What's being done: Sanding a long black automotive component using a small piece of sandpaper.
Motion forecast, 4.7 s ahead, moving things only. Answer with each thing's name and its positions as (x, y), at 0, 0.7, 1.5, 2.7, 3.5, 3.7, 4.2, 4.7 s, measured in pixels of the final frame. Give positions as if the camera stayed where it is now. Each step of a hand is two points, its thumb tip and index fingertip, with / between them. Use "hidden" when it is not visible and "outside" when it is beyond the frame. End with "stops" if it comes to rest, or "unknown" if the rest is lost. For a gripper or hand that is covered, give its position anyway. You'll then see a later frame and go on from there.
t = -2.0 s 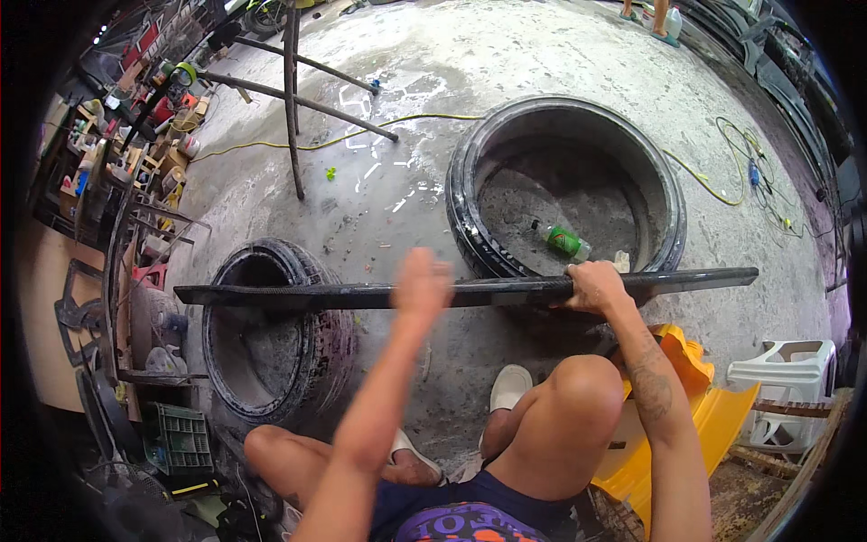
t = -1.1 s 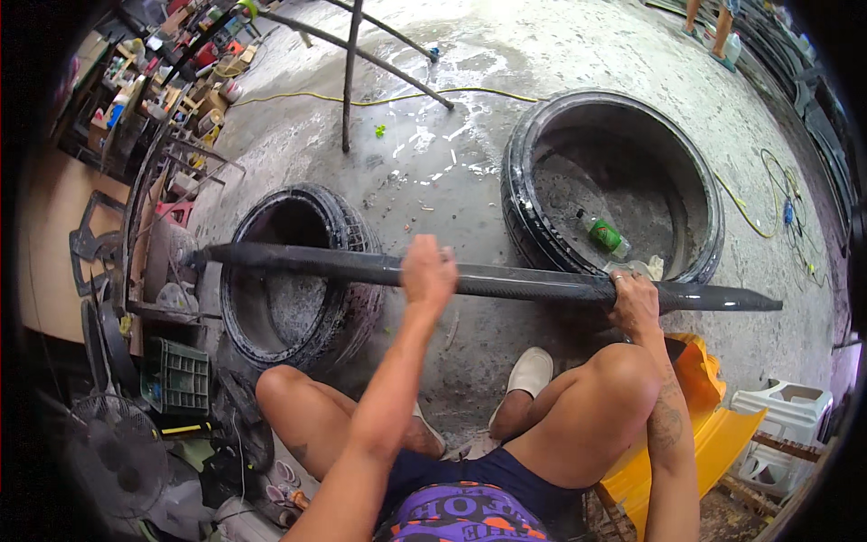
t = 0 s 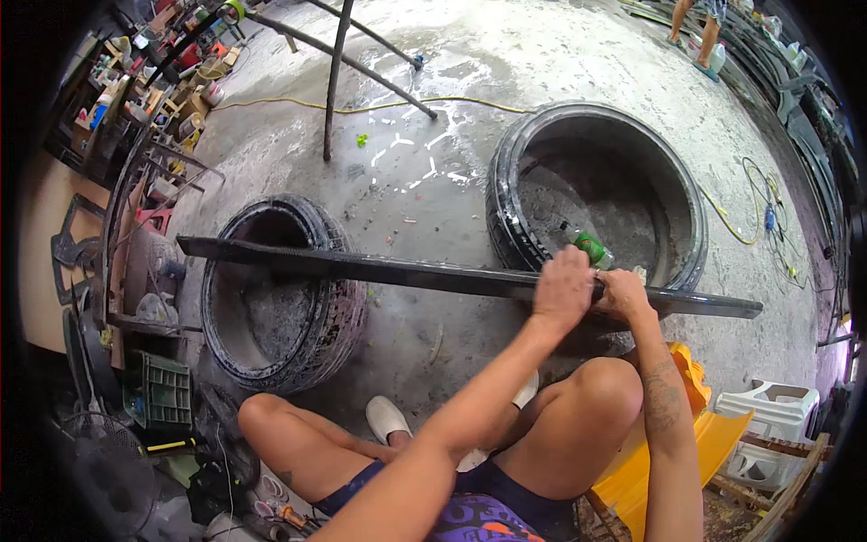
long black carbon-fiber car trim: (471, 280) (442, 275) (423, 272) (472, 282) (478, 281) (487, 283) (459, 292) (446, 292)
gray sandpaper wrapped around a small block: hidden (358, 238) hidden hidden hidden hidden hidden (365, 270)
left hand: (570, 266)/(561, 263) (361, 233)/(353, 238) (432, 248)/(421, 249) (502, 266)/(494, 267) (426, 240)/(417, 243) (498, 253)/(490, 250) (504, 288)/(494, 288) (372, 258)/(358, 262)
right hand: (584, 307)/(595, 280) (588, 310)/(600, 279) (589, 310)/(600, 280) (578, 308)/(588, 277) (603, 314)/(623, 291) (602, 314)/(621, 289) (622, 316)/(619, 289) (581, 321)/(577, 277)

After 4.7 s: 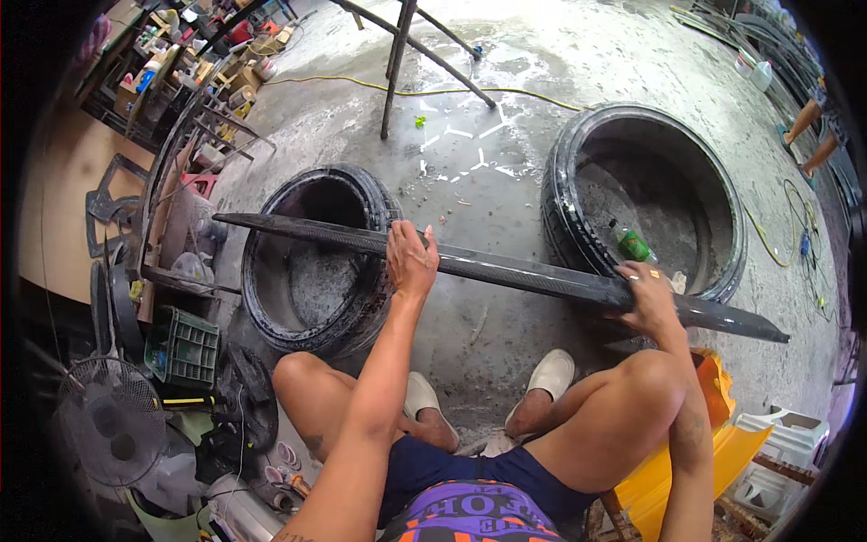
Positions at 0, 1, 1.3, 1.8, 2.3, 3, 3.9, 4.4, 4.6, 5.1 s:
long black carbon-fiber car trim: (499, 271) (479, 265) (466, 262) (461, 260) (470, 271) (485, 275) (501, 276) (472, 277) (478, 279) (494, 284)
gray sandpaper wrapped around a small block: (423, 240) (376, 254) (371, 264) (364, 256) (466, 274) (488, 276) (598, 304) (508, 283) (417, 271) (516, 291)
left hand: (431, 229)/(416, 231) (386, 254)/(372, 243) (346, 259)/(366, 256) (373, 253)/(358, 249) (465, 273)/(452, 270) (495, 278)/(482, 273) (586, 308)/(578, 295) (518, 289)/(507, 280) (432, 265)/(420, 266) (524, 288)/(513, 284)
right hand: (624, 314)/(625, 270) (610, 311)/(609, 275) (610, 309)/(610, 275) (613, 309)/(611, 272) (616, 316)/(612, 278) (611, 313)/(605, 276) (611, 313)/(602, 275) (613, 325)/(608, 286) (613, 324)/(611, 284) (614, 327)/(615, 288)

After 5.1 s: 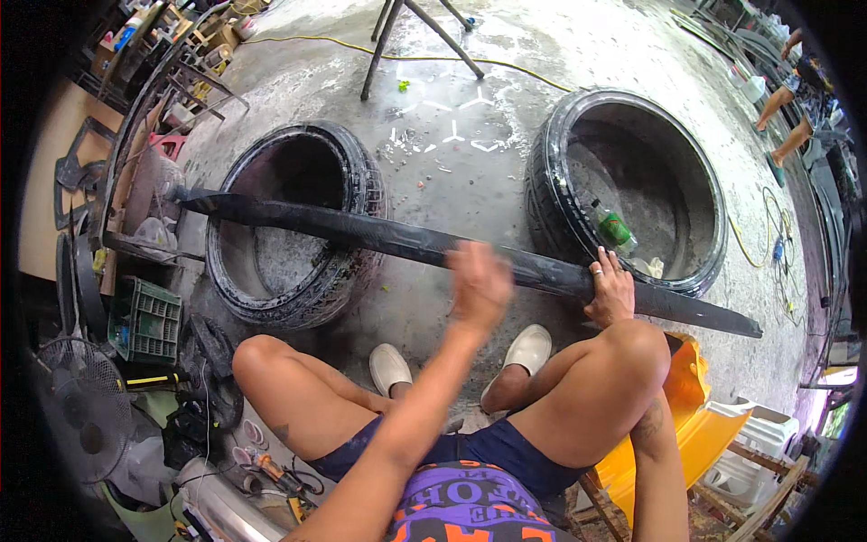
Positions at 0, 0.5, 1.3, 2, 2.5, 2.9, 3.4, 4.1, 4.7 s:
long black carbon-fiber car trim: (467, 256) (453, 259) (452, 255) (477, 260) (462, 254) (427, 230) (423, 230) (430, 232) (434, 234)
gray sandpaper wrapped around a small block: (496, 263) (551, 275) (404, 233) (463, 240) (478, 247) (328, 227) (354, 207) (384, 214) (485, 237)
left hand: (504, 260)/(493, 256) (548, 287)/(538, 270) (415, 233)/(402, 232) (488, 250)/(478, 244) (490, 257)/(479, 244) (338, 226)/(323, 216) (363, 208)/(352, 202) (389, 215)/(381, 208) (470, 242)/(460, 229)
right hand: (589, 305)/(592, 267) (582, 307)/(583, 267) (591, 307)/(593, 272) (590, 307)/(593, 270) (593, 306)/(595, 269) (584, 281)/(590, 237) (556, 271)/(556, 238) stops

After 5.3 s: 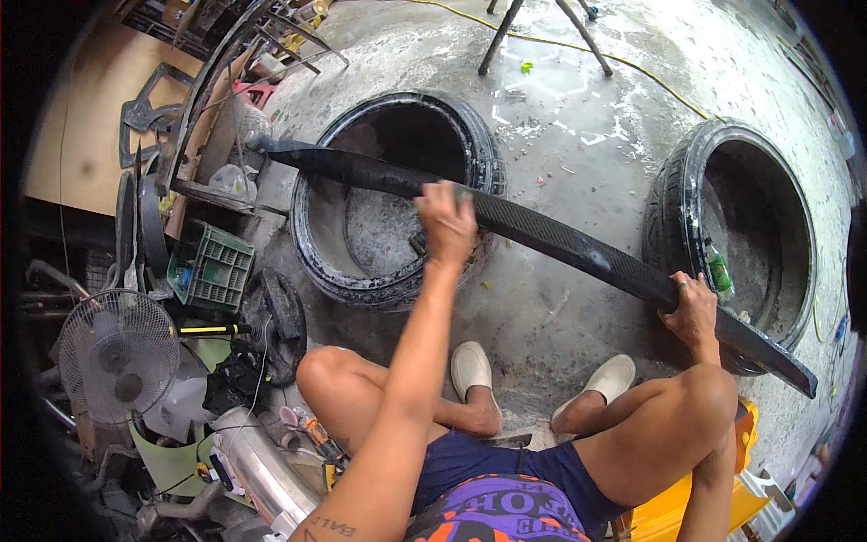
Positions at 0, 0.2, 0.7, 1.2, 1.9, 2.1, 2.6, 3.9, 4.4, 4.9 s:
long black carbon-fiber car trim: (539, 233) (532, 232) (513, 223) (520, 224) (577, 247) (575, 251) (564, 250) (548, 242) stops
gray sandpaper wrapped around a small block: (459, 195) (514, 217) (486, 208) (461, 194) (561, 229) (577, 243) (588, 253) (568, 325) (709, 302) (644, 249)
left hand: (467, 196)/(459, 189) (513, 221)/(501, 208) (477, 202)/(467, 191) (468, 197)/(460, 188) (566, 235)/(559, 220) (579, 242)/(571, 235) (587, 258)/(584, 245) (559, 302)/(576, 303) (713, 281)/(718, 289) (631, 210)/(654, 235)
right hand: (665, 312)/(676, 277) (666, 312)/(676, 280) (669, 313)/(677, 288) (667, 312)/(677, 282) (671, 311)/(680, 277) (662, 310)/(666, 276) (653, 307)/(661, 272) (660, 436)/(654, 434) (746, 369)/(736, 383) (683, 246)/(686, 232)

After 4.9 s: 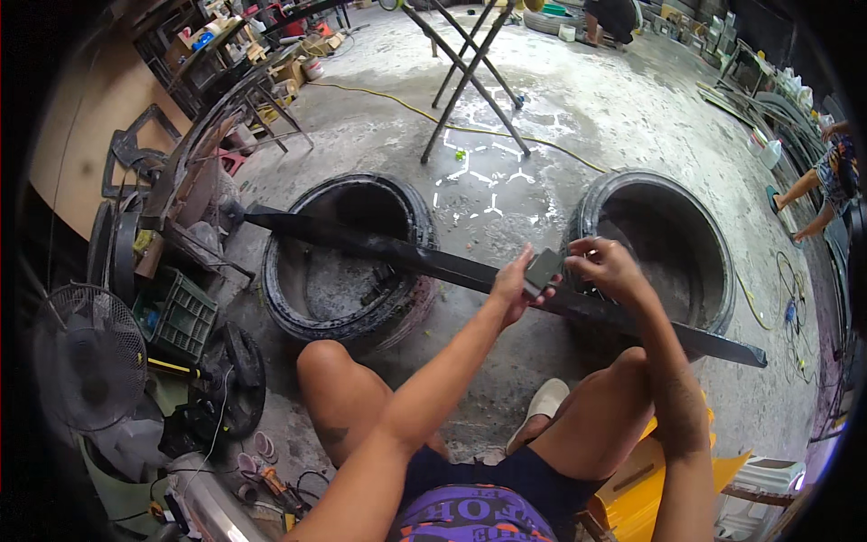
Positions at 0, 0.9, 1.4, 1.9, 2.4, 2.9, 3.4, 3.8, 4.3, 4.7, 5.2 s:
gray sandpaper wrapped around a small block: (543, 271) (488, 284) (481, 319) (473, 317) (476, 300) (467, 301) (458, 301) (458, 302) (461, 300) (466, 304) (466, 306)
left hand: (527, 244)/(550, 260) (464, 284)/(467, 270) (466, 314)/(473, 294) (456, 297)/(463, 279) (457, 285)/(460, 262) (442, 274)/(449, 254) (437, 286)/(445, 263) (439, 285)/(449, 262) (436, 269)/(458, 261) (437, 270)/(468, 272) (436, 269)/(467, 279)
right hand: (570, 258)/(574, 251) (501, 276)/(509, 280) (491, 307)/(500, 301) (480, 314)/(489, 305) (486, 279)/(490, 285) (478, 269)/(483, 275) (475, 272)/(480, 278) (471, 277)/(478, 277) (469, 292)/(476, 281) (468, 298)/(465, 272) (469, 300)/(464, 277)

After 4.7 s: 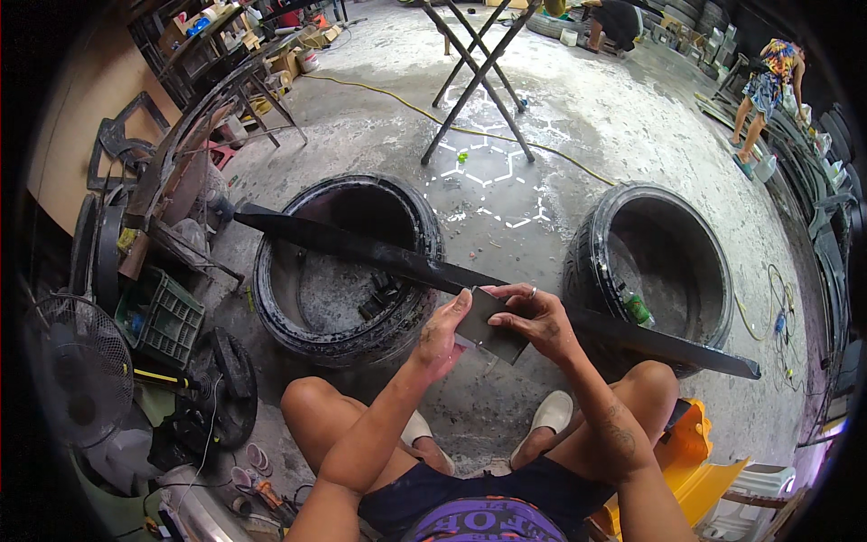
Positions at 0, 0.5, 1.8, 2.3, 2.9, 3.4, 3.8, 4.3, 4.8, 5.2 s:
long black carbon-fiber car trim: (488, 287) (488, 287) (488, 287) (488, 287) (475, 288) (458, 291) (458, 291) (470, 296) (467, 295) (456, 291)
gray sandpaper wrapped around a small block: (492, 325) (490, 327) (472, 315) (482, 306) (382, 266) (372, 257) (379, 255) (460, 279) (395, 259) (363, 249)
left hand: (463, 289)/(492, 290) (461, 287)/(490, 298) (464, 297)/(486, 295) (488, 312)/(481, 283) (392, 264)/(380, 258) (381, 255)/(370, 251) (392, 256)/(383, 251) (466, 280)/(458, 277) (408, 257)/(400, 258) (371, 245)/(365, 247)
right hand: (495, 319)/(491, 292) (495, 322)/(489, 296) (488, 318)/(501, 302) (491, 332)/(498, 298) (507, 332)/(515, 279) (523, 325)/(524, 298) (525, 324)/(525, 298) (523, 325)/(523, 298) stops

